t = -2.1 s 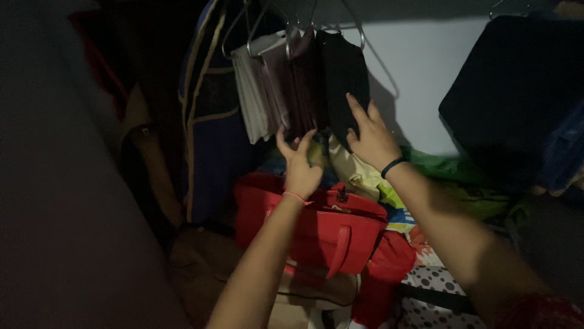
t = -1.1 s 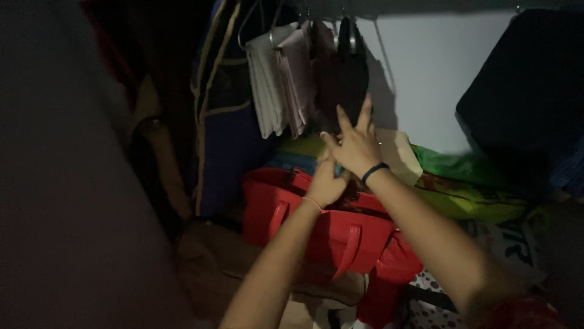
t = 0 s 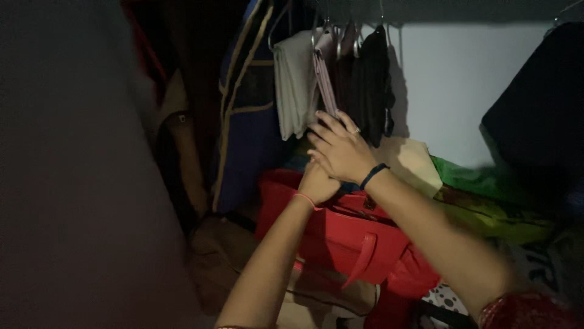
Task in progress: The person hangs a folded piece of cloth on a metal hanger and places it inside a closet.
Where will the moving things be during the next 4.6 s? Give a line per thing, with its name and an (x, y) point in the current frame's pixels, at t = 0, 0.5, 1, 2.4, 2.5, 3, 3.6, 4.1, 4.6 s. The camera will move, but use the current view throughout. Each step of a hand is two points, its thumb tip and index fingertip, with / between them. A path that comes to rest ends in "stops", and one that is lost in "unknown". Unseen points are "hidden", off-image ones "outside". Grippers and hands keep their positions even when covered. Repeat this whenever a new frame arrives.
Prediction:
black folded garment on hanger: (375, 84) (375, 84) (375, 84) (375, 84) (375, 84) (385, 53) (371, 92) (373, 89) (367, 78)
maroon folded garment on hanger: (347, 78) (347, 78) (347, 78) (347, 78) (347, 78) (347, 78) (342, 68) (342, 71) (335, 65)
pale pink folded garment on hanger: (325, 78) (328, 77) (322, 83) (320, 89) (320, 88) (315, 65) (314, 80) stops
off-white folded garment on hanger: (294, 84) (294, 84) (299, 83) (307, 78) (305, 77) (289, 51) (291, 88) stops
left hand: (343, 174)/(346, 159) (316, 157)/(307, 135) (320, 158)/(307, 130) (308, 53)/(305, 39) (306, 51)/(302, 49) (311, 78)/(302, 54) (349, 119)/(351, 83) (347, 126)/(336, 94) (355, 116)/(342, 78)
right hand: (310, 153)/(308, 136) (343, 137)/(334, 127) (340, 149)/(330, 132) (330, 80)/(321, 62) (331, 75)/(322, 59) (346, 94)/(337, 81) (376, 74)/(362, 52) (374, 100)/(357, 76) (374, 101)/(367, 77)

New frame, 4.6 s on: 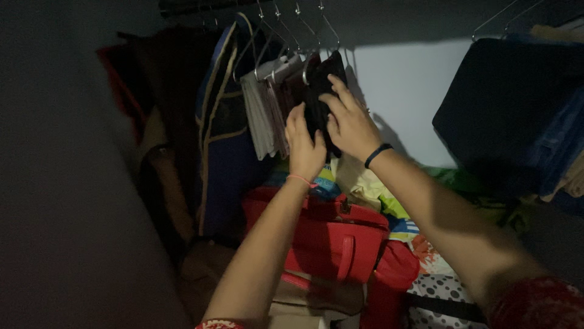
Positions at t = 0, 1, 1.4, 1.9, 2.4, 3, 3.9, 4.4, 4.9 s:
black folded garment on hanger: (323, 101) (333, 117) (333, 121) (325, 101) (329, 107) stops
maroon folded garment on hanger: (295, 91) (290, 93) (290, 95) (297, 113) stops
dark navy trousers on hanger: (500, 114) (500, 114) (500, 114) (500, 114) (500, 114) (500, 114) (523, 96) (512, 98) (511, 109)
blue jeans on hanger: (552, 151) (552, 151) (552, 151) (552, 151) (552, 151) (552, 151) outside outside outside
tan trousers on hanger: (570, 178) (570, 178) (570, 178) (570, 178) (570, 178) (570, 178) (570, 178) outside outside
left hand: (318, 133)/(303, 102) (318, 106)/(307, 72) (319, 107)/(308, 73) (357, 136)/(339, 98) (418, 164)/(418, 128) (501, 163)/(512, 135) (531, 179)/(546, 137) (521, 169)/(538, 124) (559, 166)/(582, 147)
right hand: (332, 119)/(323, 99) (313, 81)/(308, 69) (313, 82)/(308, 70) (347, 116)/(338, 90) (425, 149)/(428, 123) (521, 161)/(517, 134) (534, 161)/(535, 137) (554, 162)/(562, 141) (549, 155)/(558, 141)

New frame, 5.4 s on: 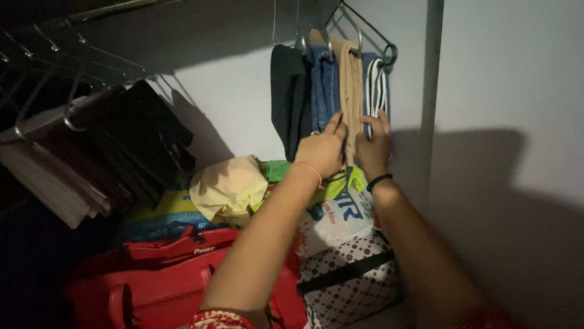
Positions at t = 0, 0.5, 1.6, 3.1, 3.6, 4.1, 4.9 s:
blue jeans on hanger: (324, 91) (322, 93) (331, 111) hidden hidden hidden hidden
tan trousers on hanger: (350, 91) (348, 92) (358, 106) hidden hidden hidden hidden
left hand: (339, 154)/(341, 126) (333, 161)/(332, 131) (261, 229)/(238, 196) outside outside outside outside
right hand: (363, 135)/(363, 121) (354, 141)/(353, 124) (277, 216)/(269, 193) outside outside outside outside

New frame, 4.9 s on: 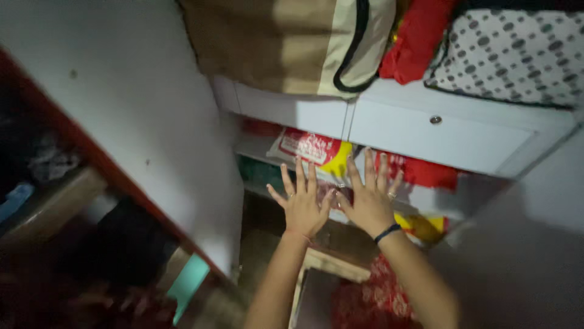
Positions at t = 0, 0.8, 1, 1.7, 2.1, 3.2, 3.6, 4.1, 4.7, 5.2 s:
left hand: (332, 193)/(310, 161) (342, 276)/(320, 235) (343, 279)/(324, 239) (352, 299)/(334, 260) (367, 307)/(346, 264) outside/(396, 300) outside/(412, 306) outside outside outside
right hand: (337, 195)/(350, 158) (345, 277)/(362, 234) (347, 282)/(366, 239) (359, 309)/(386, 262) (371, 315)/(398, 269) outside/(441, 314) outside outside outside outside

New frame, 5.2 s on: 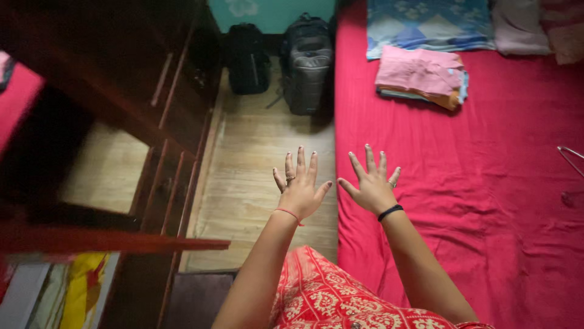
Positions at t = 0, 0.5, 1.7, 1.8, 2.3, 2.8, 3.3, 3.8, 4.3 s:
folded pink shirt: (420, 70) (420, 70) (420, 70) (420, 70) (420, 70) (418, 69) (415, 75) (403, 112) (411, 160)
left hand: (329, 185)/(313, 154) (371, 147)/(367, 116) (366, 90)/(365, 68) (364, 91)/(362, 71) (372, 97)/(365, 92) (382, 77)/(375, 68) (395, 81)/(394, 66) (381, 129)/(377, 112) (376, 172)/(376, 153)
right hand: (339, 182)/(352, 153) (387, 154)/(409, 133) (385, 83)/(400, 70) (386, 85)/(399, 74) (411, 88)/(410, 87) (417, 97)/(412, 99) (424, 91)/(409, 90) (423, 111)/(406, 108) (441, 152)/(421, 144)

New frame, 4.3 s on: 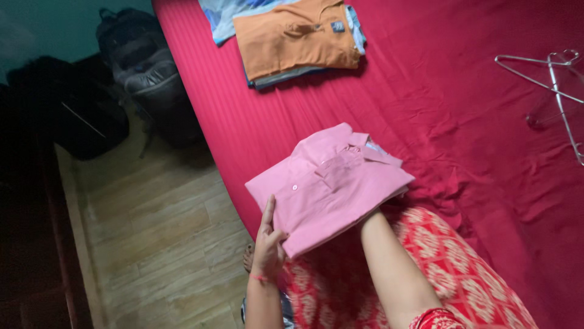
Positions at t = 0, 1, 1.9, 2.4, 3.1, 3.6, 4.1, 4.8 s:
folded pink shirt: (328, 187) (358, 169) (366, 186) stops
left hand: (285, 235)/(275, 195) (315, 217)/(287, 209) (337, 246)/(311, 233) (374, 259)/(347, 240) (407, 259)/(384, 235) (426, 225)/(407, 206) (486, 207)/(471, 180) (528, 219)/(532, 199)
right hand: (365, 148)/(332, 146) (416, 158)/(412, 157) (430, 189)/(433, 173) (429, 224)/(430, 209) (430, 235)/(430, 216) (426, 217)/(429, 198) (477, 203)/(482, 189) (519, 219)/(529, 203)

